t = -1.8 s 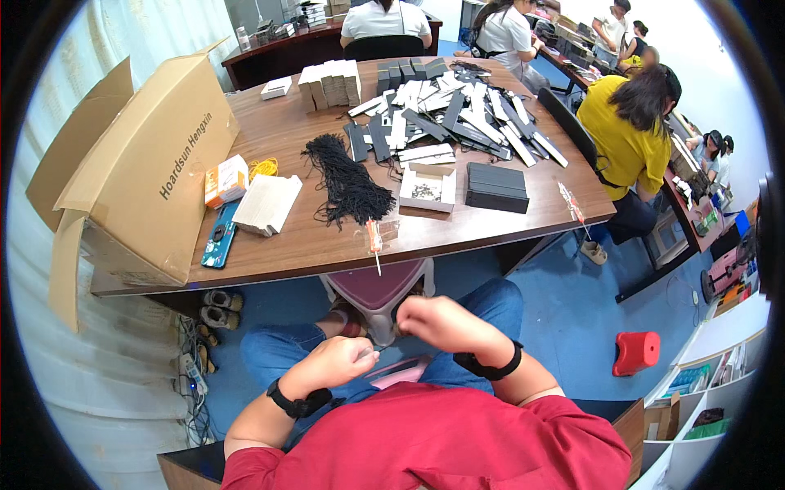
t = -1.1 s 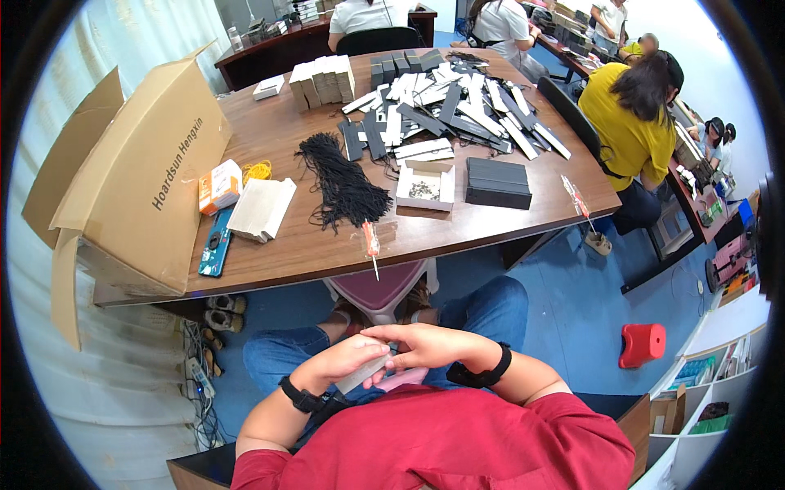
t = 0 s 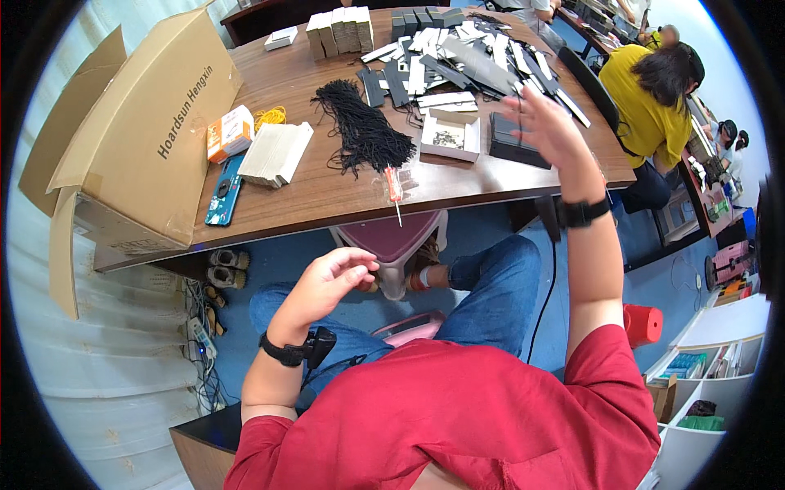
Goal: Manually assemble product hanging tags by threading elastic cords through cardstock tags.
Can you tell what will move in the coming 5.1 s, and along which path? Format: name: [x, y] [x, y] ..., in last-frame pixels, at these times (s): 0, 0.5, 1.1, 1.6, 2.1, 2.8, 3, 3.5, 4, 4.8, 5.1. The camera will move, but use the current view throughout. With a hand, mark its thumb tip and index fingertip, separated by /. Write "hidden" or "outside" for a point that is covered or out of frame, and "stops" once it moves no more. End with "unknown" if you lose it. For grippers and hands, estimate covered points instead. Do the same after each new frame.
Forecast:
left hand: [362, 269]/[372, 257] [387, 298]/[397, 290] [300, 194]/[288, 183] [281, 181]/[271, 170] [288, 182]/[275, 168] [288, 180]/[273, 162] [291, 179]/[274, 162] [285, 166]/[276, 159] [283, 165]/[277, 160] [281, 166]/[276, 158] [281, 164]/[278, 153]
right hand: [526, 96]/[515, 99] [491, 153]/[532, 125] [504, 149]/[538, 125] [519, 158]/[534, 139] [515, 154]/[530, 142] [523, 156]/[526, 142] [523, 157]/[525, 141] [520, 142]/[519, 129] [520, 151]/[519, 134] [524, 140]/[523, 130] [519, 157]/[522, 138]

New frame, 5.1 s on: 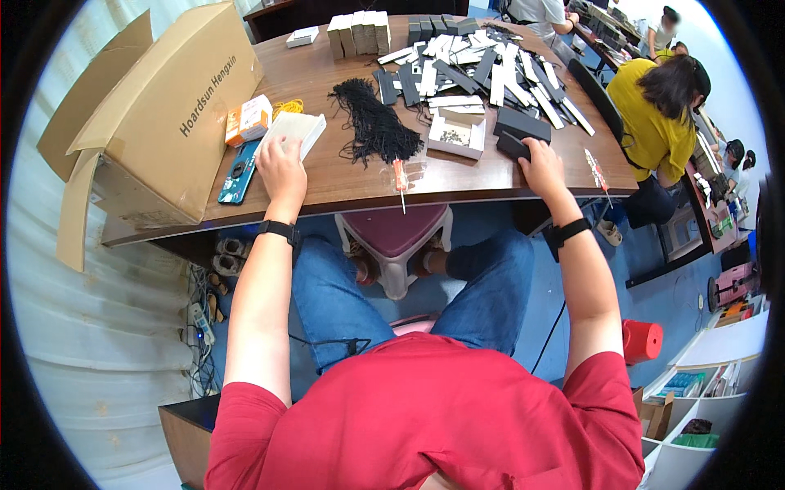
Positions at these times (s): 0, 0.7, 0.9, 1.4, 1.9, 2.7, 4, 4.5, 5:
small bunch of black cardstock tags: [514, 148] [549, 147] [549, 146] [453, 217] [413, 234] [403, 254] [428, 233] [423, 228] [422, 226]
left hand: [296, 151]/[294, 141] [303, 155]/[299, 140] [303, 154]/[301, 145] [303, 153]/[304, 143] [304, 156]/[301, 144] [395, 237]/[415, 234] [411, 228]/[416, 218] [402, 225]/[402, 215] [405, 223]/[403, 215]
right hand: [522, 160]/[526, 142] [544, 136]/[548, 130] [540, 144]/[545, 141] [448, 226]/[445, 222] [409, 250]/[407, 245] [407, 254]/[391, 255] [418, 242]/[425, 229] [413, 239]/[418, 227] [413, 236]/[418, 224]

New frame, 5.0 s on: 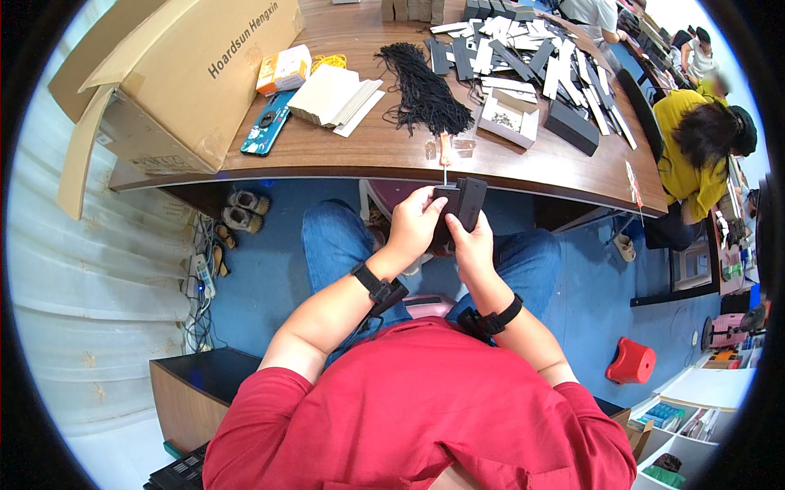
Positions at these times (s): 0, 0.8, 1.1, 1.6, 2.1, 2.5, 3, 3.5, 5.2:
small bunch of black cardstock tags: [459, 207] [459, 202] [457, 203] [445, 208] [442, 207] [442, 206] [444, 203] [442, 198] [447, 203]
left hand: [442, 200]/[440, 192] [449, 206]/[438, 179] [442, 209]/[435, 188] [431, 209]/[429, 196] [423, 208]/[423, 199] [428, 203]/[423, 196] [436, 201]/[428, 192] [412, 195]/[415, 187] [438, 205]/[439, 197]
right hand: [448, 216]/[455, 204] [457, 212]/[453, 207] [453, 211]/[452, 207] [445, 216]/[448, 210] [445, 215]/[446, 209] [446, 214]/[445, 207] [447, 212]/[449, 208] [469, 220]/[470, 213] [446, 217]/[435, 214]

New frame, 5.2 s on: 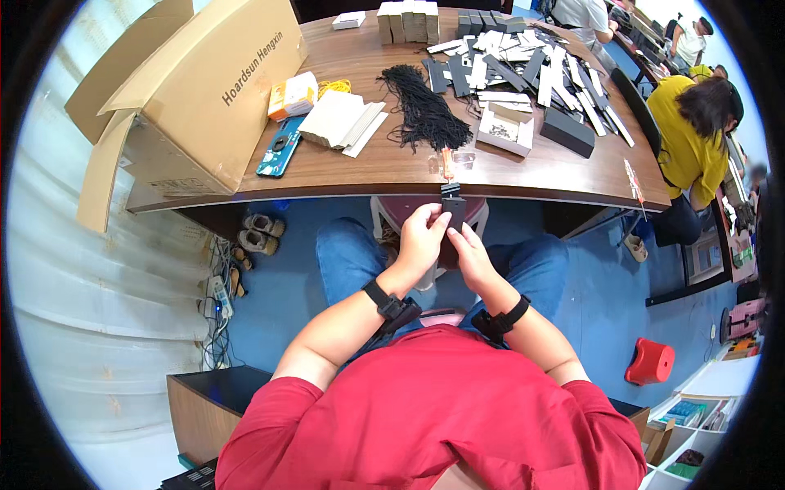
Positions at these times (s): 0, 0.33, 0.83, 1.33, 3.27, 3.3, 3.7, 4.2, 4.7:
small bunch of black cardstock tags: [453, 214] [452, 214] [451, 208] [451, 208] [450, 199] stops
right hand: [452, 227]/[441, 226] [451, 226]/[441, 224] [450, 222]/[440, 226] [449, 222]/[440, 229] [454, 211]/[455, 203] [454, 211]/[456, 203] [456, 207]/[461, 200] [454, 213]/[461, 196] [455, 212]/[454, 206]

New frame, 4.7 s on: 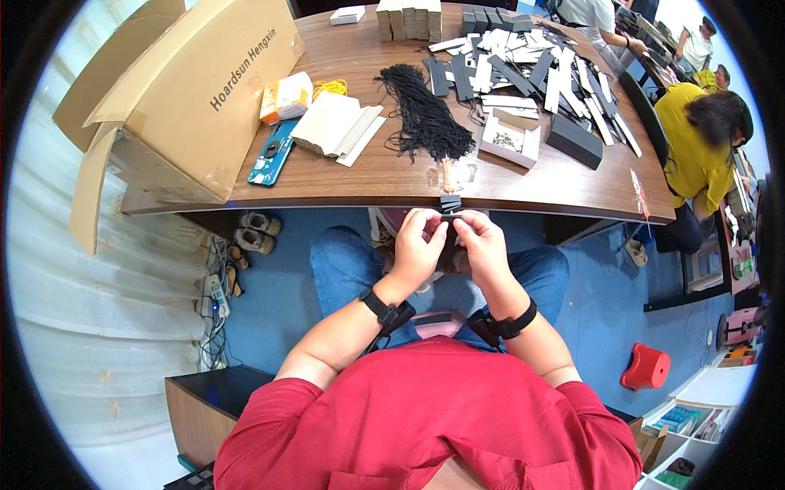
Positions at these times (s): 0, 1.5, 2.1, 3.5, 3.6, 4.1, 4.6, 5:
light gray cardstock tag: hidden hidden hidden [348, 110] [363, 120] [452, 241] stops
left hand: [443, 225]/[438, 219] [344, 133]/[337, 134] [336, 127]/[333, 126] [334, 128]/[330, 127] [343, 144]/[340, 144] [431, 250]/[430, 244] [363, 140]/[351, 123] [342, 125]/[344, 120]

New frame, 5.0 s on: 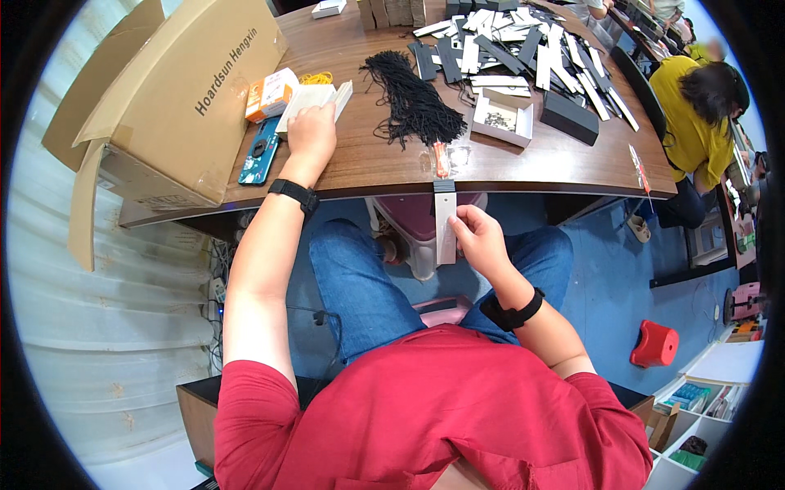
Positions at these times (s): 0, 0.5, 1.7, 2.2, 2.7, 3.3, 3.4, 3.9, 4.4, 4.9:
light gray cardstock tag: [445, 228] [448, 230] [444, 230] [444, 225] [443, 206] stops
black elastic cord: hidden hidden hidden hidden hidden hidden [386, 128] [422, 183] [452, 294] [455, 234]
left hand: [330, 117]/[331, 112] [322, 119]/[322, 112] [431, 212]/[424, 201] [439, 205]/[438, 202] [398, 173]/[391, 174] [397, 145]/[392, 149] [391, 141]/[387, 142] [427, 237]/[423, 234] [460, 275]/[472, 258] [440, 245]/[444, 245]
right hand: [451, 221]/[450, 220] [452, 220]/[450, 219] [448, 220]/[446, 220] [449, 217]/[447, 219] [495, 186]/[493, 188] [511, 158]/[512, 161] [512, 159]/[512, 161] [430, 246]/[425, 221] [459, 282]/[458, 283] [479, 212]/[472, 218]

